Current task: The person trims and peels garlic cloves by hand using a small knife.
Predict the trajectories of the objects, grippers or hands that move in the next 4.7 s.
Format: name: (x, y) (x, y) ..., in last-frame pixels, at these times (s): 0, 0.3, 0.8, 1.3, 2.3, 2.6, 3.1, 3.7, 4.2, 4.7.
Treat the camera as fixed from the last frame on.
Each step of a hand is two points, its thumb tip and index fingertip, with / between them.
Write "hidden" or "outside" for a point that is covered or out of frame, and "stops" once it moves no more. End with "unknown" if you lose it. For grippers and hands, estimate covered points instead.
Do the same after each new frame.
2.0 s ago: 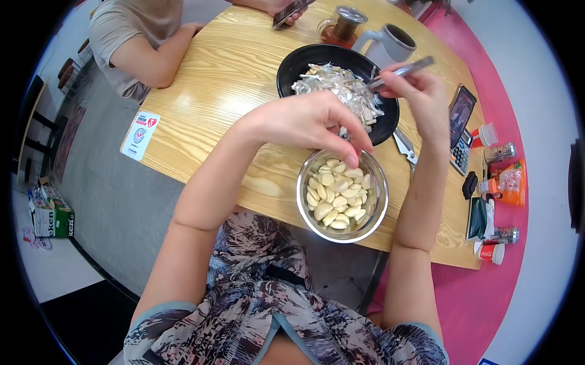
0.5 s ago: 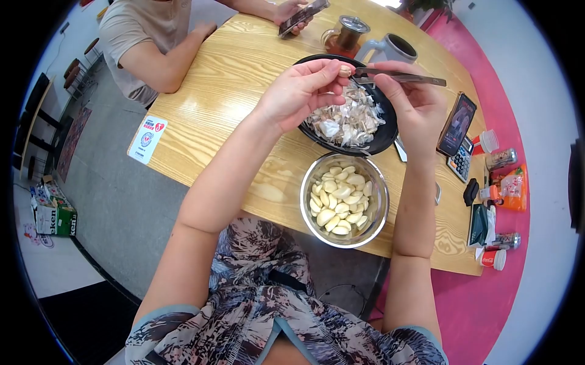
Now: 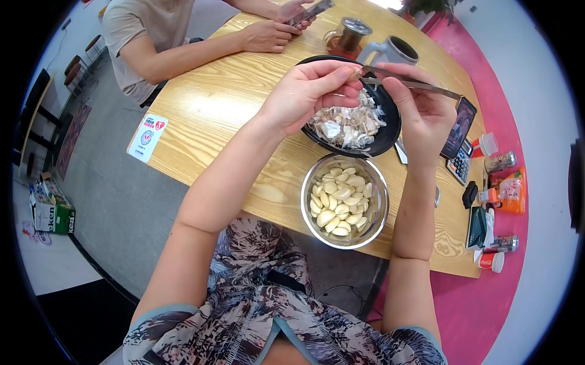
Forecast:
garlic clove: (356, 74) (362, 77) (358, 77) (358, 77) (363, 81) (365, 83) (350, 63) (353, 72) (351, 69) (356, 81)
left hand: (344, 70)/(360, 69) (349, 76)/(360, 76) (348, 74)/(360, 72) (350, 78)/(364, 73) (356, 83)/(363, 74) (355, 86)/(364, 78) (344, 66)/(350, 57) (345, 69)/(356, 60) (346, 70)/(352, 60) (351, 78)/(357, 73)
right hand: (388, 81)/(389, 68) (382, 85)/(385, 76) (387, 83)/(390, 72) (384, 83)/(386, 75) (398, 80)/(399, 67) (404, 76)/(399, 70) (403, 73)/(397, 70) (388, 83)/(390, 71) (383, 78)/(385, 66) (383, 82)/(385, 73)

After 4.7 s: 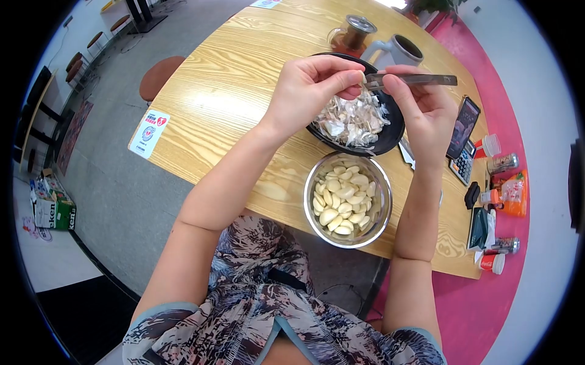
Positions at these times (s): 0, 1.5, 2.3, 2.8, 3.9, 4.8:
small metal tweezer-like knife: (411, 80) (419, 78) (404, 92) (410, 92) (395, 91) (408, 91)
slim garlic clove with pinkish skin: hidden (366, 81) (356, 70) (350, 78) (350, 78) (354, 83)
left hand: (357, 75)/(363, 71) (357, 75)/(368, 76) (355, 73)/(363, 66) (342, 65)/(355, 68) (342, 64)/(352, 69) (348, 69)/(359, 74)
right hand: (390, 80)/(392, 71) (408, 76)/(403, 65) (380, 85)/(383, 77) (384, 86)/(388, 77) (372, 89)/(375, 77) (383, 86)/(384, 79)

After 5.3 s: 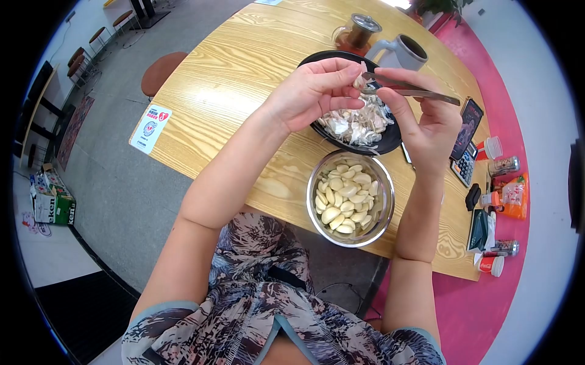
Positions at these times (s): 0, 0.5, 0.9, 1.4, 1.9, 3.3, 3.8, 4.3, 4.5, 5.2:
small metal tweezer-like knife: (411, 90) (417, 88) (421, 86) (421, 81) (421, 83) (395, 88) (381, 101) (419, 80) (417, 81) (416, 85)
left hand: (352, 65)/(364, 71) (355, 68)/(367, 75) (358, 72)/(368, 78) (359, 76)/(367, 79) (361, 78)/(368, 81) (337, 100)/(336, 96) (337, 106)/(336, 100) (361, 78)/(366, 75) (360, 80)/(366, 75) (357, 76)/(366, 72)
right hand: (385, 89)/(389, 76) (394, 81)/(394, 75) (399, 78)/(400, 74) (399, 79)/(404, 67) (397, 80)/(399, 70) (381, 99)/(381, 94) (377, 117)/(378, 112) (397, 79)/(397, 69) (393, 80)/(394, 71) (392, 81)/(396, 69)

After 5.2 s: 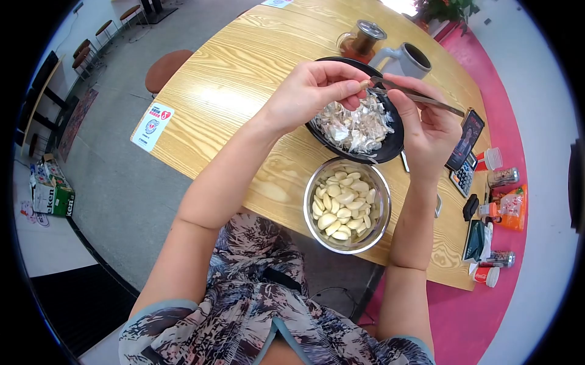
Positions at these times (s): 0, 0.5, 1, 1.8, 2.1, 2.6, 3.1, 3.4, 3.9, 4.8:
small metal tweezer-like knife: (417, 97) (418, 99) (420, 99) (418, 94) (419, 90) (417, 91) (416, 92) (423, 91) stops
small garlic clove: (365, 84) (364, 86) (359, 77) (349, 62) (358, 75) (366, 84) (366, 85) (365, 79) (362, 73) (366, 77)
right hand: (393, 92)/(397, 80) (392, 94)/(396, 81) (397, 96)/(401, 82) (397, 91)/(403, 77) (400, 84)/(402, 76) (403, 82)/(400, 76) (407, 82)/(401, 78) (415, 81)/(410, 76) (404, 85)/(408, 73) (413, 82)/(410, 76)

